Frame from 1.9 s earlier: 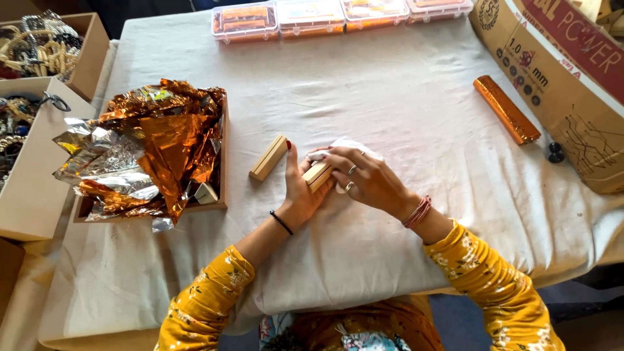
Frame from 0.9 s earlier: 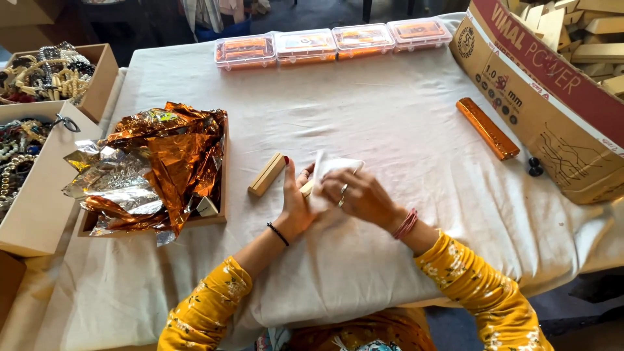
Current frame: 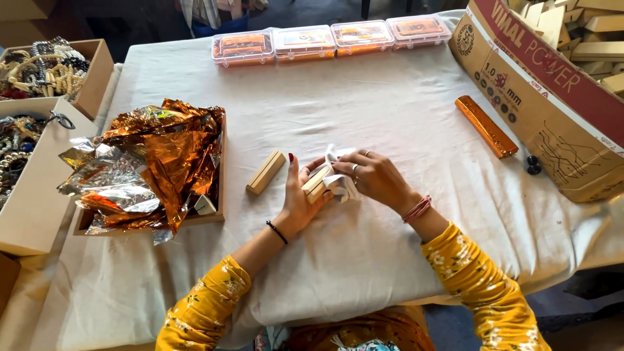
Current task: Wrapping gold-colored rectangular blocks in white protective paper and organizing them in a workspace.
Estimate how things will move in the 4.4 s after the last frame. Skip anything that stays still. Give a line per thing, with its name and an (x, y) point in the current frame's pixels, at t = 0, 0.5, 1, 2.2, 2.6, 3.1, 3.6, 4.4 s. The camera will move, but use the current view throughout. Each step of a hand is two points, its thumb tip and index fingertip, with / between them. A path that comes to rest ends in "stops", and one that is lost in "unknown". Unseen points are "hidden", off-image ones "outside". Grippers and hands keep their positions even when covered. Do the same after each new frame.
gold rectangular block: (318, 183) (317, 183) (316, 186) hidden (323, 187) (328, 185) (335, 185) (359, 183)
white cloth-like sheet: (340, 174) (339, 174) (338, 176) (323, 173) (329, 165) (334, 161) (343, 157) (358, 161)
left hand: (288, 155)/(323, 158) (288, 155)/(320, 156) (287, 156)/(324, 157) (292, 155)/(333, 173) (326, 172)/(335, 170) (323, 164)/(335, 179) (329, 166)/(342, 181) (358, 195)/(353, 202)
right hand: (344, 176)/(332, 166) (336, 182)/(331, 166) (338, 182)/(332, 169) (319, 204)/(309, 186) (340, 182)/(333, 165) (346, 166)/(340, 146) (353, 155)/(348, 152) (375, 145)/(359, 146)

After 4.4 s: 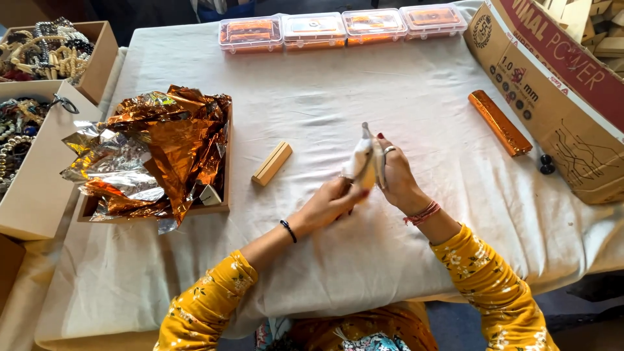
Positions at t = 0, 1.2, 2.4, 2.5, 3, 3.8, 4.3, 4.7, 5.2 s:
gold rectangular block: (365, 178) (360, 186) (349, 180) (345, 180) (344, 174) (332, 175) (334, 177) (342, 175) (341, 175)
white cloth-like sheet: (365, 156) (354, 158) (337, 155) (334, 159) (343, 158) (340, 162) (339, 161) (348, 151) (345, 155)
left hand: (364, 191)/(358, 197) (368, 201)/(337, 159) (347, 188)/(335, 167) (346, 185)/(327, 159) (350, 182)/(340, 164) (339, 181)/(326, 169) (344, 186)/(329, 166) stops
right hand: (382, 140)/(366, 141) (379, 144)/(362, 137) (350, 164)/(336, 160) (348, 163)/(336, 165) (354, 161)/(352, 155) (349, 169)/(351, 167) (348, 174)/(345, 167) (361, 164)/(358, 157) (358, 170)/(352, 159)

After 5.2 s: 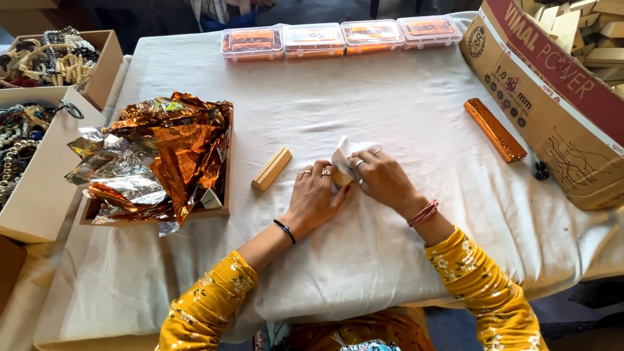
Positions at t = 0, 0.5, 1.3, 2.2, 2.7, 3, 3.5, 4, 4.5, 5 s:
white cloth-like sheet: (344, 158) (346, 158) (357, 149) (361, 146) (359, 155) (344, 158) (345, 155) (358, 153) stops
right hand: (357, 173)/(352, 162) (356, 173)/(353, 165) (367, 163)/(365, 158) (366, 162)/(364, 157) (361, 164)/(364, 161) (350, 174)/(350, 168) (354, 171)/(352, 169) (357, 165)/(361, 162) (363, 162)/(363, 157) (368, 163)/(367, 159)

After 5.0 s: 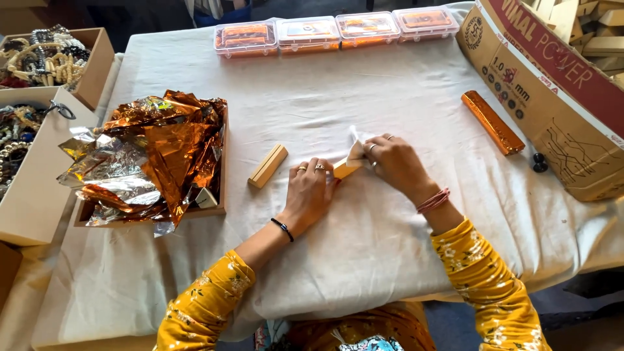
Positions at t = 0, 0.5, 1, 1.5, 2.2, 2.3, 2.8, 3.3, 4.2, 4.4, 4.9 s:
gold rectangular block: (343, 170) (343, 170) (342, 171) (341, 173) (341, 173) (343, 172) (337, 172) (334, 188) (323, 178) (321, 163) (323, 170)
white cloth-like sheet: (358, 148) (357, 147) (352, 145) (349, 152) (358, 148) (362, 150) (344, 153) (324, 168) (328, 169) (337, 156) (338, 151)
left hand: (334, 180)/(329, 168) (337, 180)/(330, 168) (337, 180)/(330, 169) (337, 178)/(331, 168) (336, 177)/(330, 166) (335, 177)/(331, 165) (342, 177)/(336, 160) (346, 185)/(341, 176) (337, 175)/(331, 160) (325, 164)/(323, 154) (335, 177)/(335, 156)
right hand: (366, 159)/(364, 155) (363, 155)/(365, 152) (360, 154)/(358, 149) (352, 167)/(350, 160) (355, 168)/(349, 159) (362, 165)/(359, 151) (354, 157)/(350, 149) (344, 176)/(332, 165) (348, 170)/(339, 160) (353, 159)/(347, 142) (357, 156)/(352, 142)

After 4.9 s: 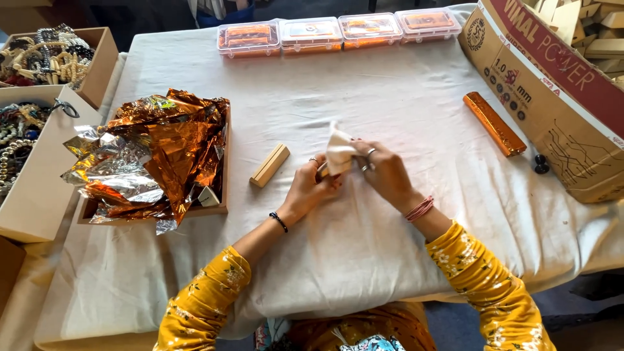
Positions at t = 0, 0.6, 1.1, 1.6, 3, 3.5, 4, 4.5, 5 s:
gold rectangular block: (324, 170) (325, 174) (329, 173) (332, 172) (331, 177) (338, 176) (342, 170) (353, 184) (328, 180)
white cloth-like sheet: (339, 151) (334, 155) (338, 153) (337, 157) (341, 155) (349, 150) (352, 161) (347, 160) (334, 157)
left hand: (336, 177)/(336, 156) (334, 181)/(335, 165) (329, 168)/(332, 158) (329, 172)/(330, 166) (338, 181)/(318, 139) (328, 177)/(332, 145) (342, 176)/(337, 154) (360, 193)/(354, 178) (320, 164)/(336, 174)
right hand: (358, 156)/(353, 142) (352, 165)/(343, 149) (354, 167)/(344, 156) (352, 171)/(340, 157) (343, 179)/(330, 165) (347, 178)/(343, 158) (356, 150)/(356, 167) (360, 150)/(357, 149) (345, 176)/(331, 157)

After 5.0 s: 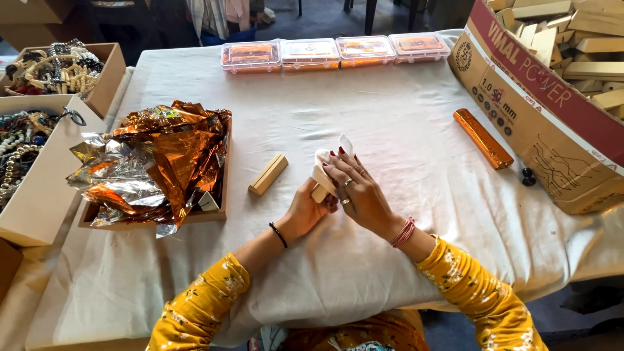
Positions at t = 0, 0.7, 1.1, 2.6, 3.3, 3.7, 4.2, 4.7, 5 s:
gold rectangular block: (323, 189) (327, 203) (327, 202) (331, 192) stops
left hand: (316, 174)/(330, 183) (291, 169)/(330, 172) (292, 166)/(331, 163) (348, 201)/(344, 192) stops
right hand: (339, 184)/(326, 166) (323, 197)/(319, 165) (321, 210)/(316, 167) (343, 182)/(334, 163) (338, 185)/(330, 170) (338, 186)/(331, 167) (334, 189)/(332, 162) (331, 191)/(328, 165) (334, 185)/(331, 164)

